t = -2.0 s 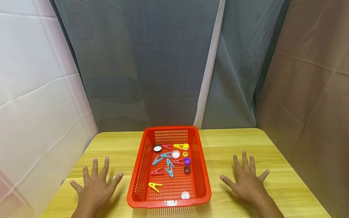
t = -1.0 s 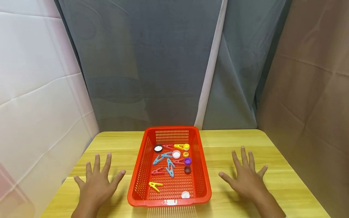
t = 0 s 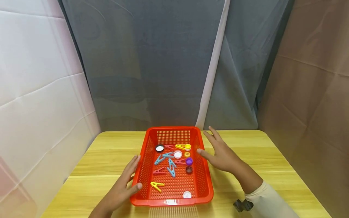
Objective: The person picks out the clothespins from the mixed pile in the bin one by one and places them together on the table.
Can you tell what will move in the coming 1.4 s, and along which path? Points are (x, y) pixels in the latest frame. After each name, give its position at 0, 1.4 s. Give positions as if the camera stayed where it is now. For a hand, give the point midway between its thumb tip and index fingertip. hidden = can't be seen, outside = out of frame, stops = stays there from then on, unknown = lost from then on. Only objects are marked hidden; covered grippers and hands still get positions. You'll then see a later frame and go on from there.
right hand: (192, 140) (168, 163)

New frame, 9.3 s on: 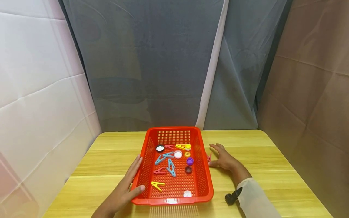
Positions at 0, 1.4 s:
right hand: (201, 153) (191, 123)

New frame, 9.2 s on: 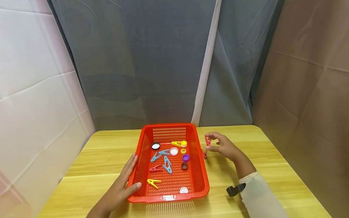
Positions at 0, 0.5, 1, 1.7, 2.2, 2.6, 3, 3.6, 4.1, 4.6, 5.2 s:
pink clothespin: (208, 142) (214, 146) (214, 151) (213, 154) (212, 154) (212, 154) (213, 154) (212, 155) (212, 155) (212, 155) hidden
right hand: (197, 141) (203, 146) (204, 150) (203, 153) (201, 154) (201, 153) (202, 153) (205, 152) (203, 147) (198, 141) (186, 140)

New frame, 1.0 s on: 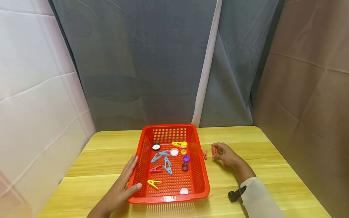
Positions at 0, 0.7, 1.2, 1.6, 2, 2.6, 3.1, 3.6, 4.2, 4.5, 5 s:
right hand: (204, 150) (203, 154) (202, 154) (202, 154) (202, 154) (205, 153) (203, 148) (199, 142) (187, 140) (181, 135) (162, 129)

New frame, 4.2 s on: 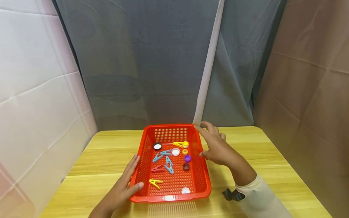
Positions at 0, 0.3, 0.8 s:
right hand: (188, 140) (182, 134) (164, 128)

